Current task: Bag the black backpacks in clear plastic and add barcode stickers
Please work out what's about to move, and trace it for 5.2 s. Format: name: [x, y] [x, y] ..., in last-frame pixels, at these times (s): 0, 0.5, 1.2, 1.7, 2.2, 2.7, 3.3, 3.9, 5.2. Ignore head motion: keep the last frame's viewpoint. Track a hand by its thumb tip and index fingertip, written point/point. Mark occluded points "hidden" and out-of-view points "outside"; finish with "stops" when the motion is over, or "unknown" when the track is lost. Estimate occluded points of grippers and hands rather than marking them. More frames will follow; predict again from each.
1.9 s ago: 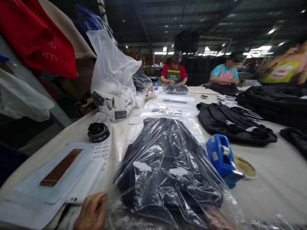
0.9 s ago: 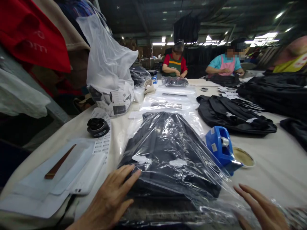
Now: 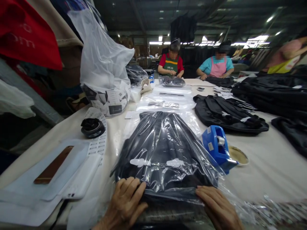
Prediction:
left hand: [145, 200]/[146, 186] [154, 193]/[152, 183] [135, 205]/[147, 196] [141, 212]/[155, 208] outside/[156, 206] [149, 213]/[150, 209] [150, 203]/[146, 209] [154, 201]/[157, 197] [174, 205]/[184, 199]
right hand: [206, 204]/[196, 194] [209, 205]/[200, 194] [209, 211]/[199, 200] outside/[199, 219] [208, 225]/[199, 219] [210, 220]/[201, 217] [207, 212]/[199, 212] [197, 190]/[198, 200] [230, 189]/[233, 199]

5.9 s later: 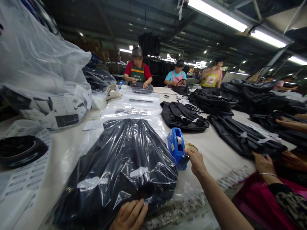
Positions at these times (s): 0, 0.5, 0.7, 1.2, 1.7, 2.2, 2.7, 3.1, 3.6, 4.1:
left hand: [138, 219]/[147, 209] [141, 216]/[147, 208] [140, 220]/[147, 208] [141, 222]/[148, 208] [141, 222]/[147, 208] [143, 224]/[147, 208] outside outside outside outside
right hand: [184, 148]/[185, 154] [188, 166]/[186, 171] [188, 166]/[188, 169] [173, 199]/[174, 205] [154, 194]/[157, 191] [154, 205]/[148, 198] [155, 213]/[146, 201] [156, 212]/[146, 201] [159, 207]/[147, 200] [157, 209]/[146, 201]

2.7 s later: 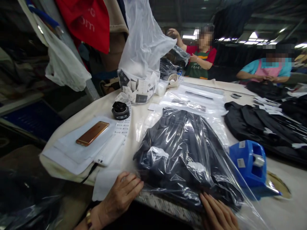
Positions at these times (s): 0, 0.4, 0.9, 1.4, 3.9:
left hand: [136, 189]/[144, 185] [137, 176]/[133, 184] [137, 172]/[136, 179] [134, 177]/[132, 181] [141, 174]/[139, 179]
right hand: [207, 214]/[203, 198] [208, 213]/[204, 198] [213, 212]/[205, 197] [210, 212]/[205, 197] [162, 201]/[166, 209]

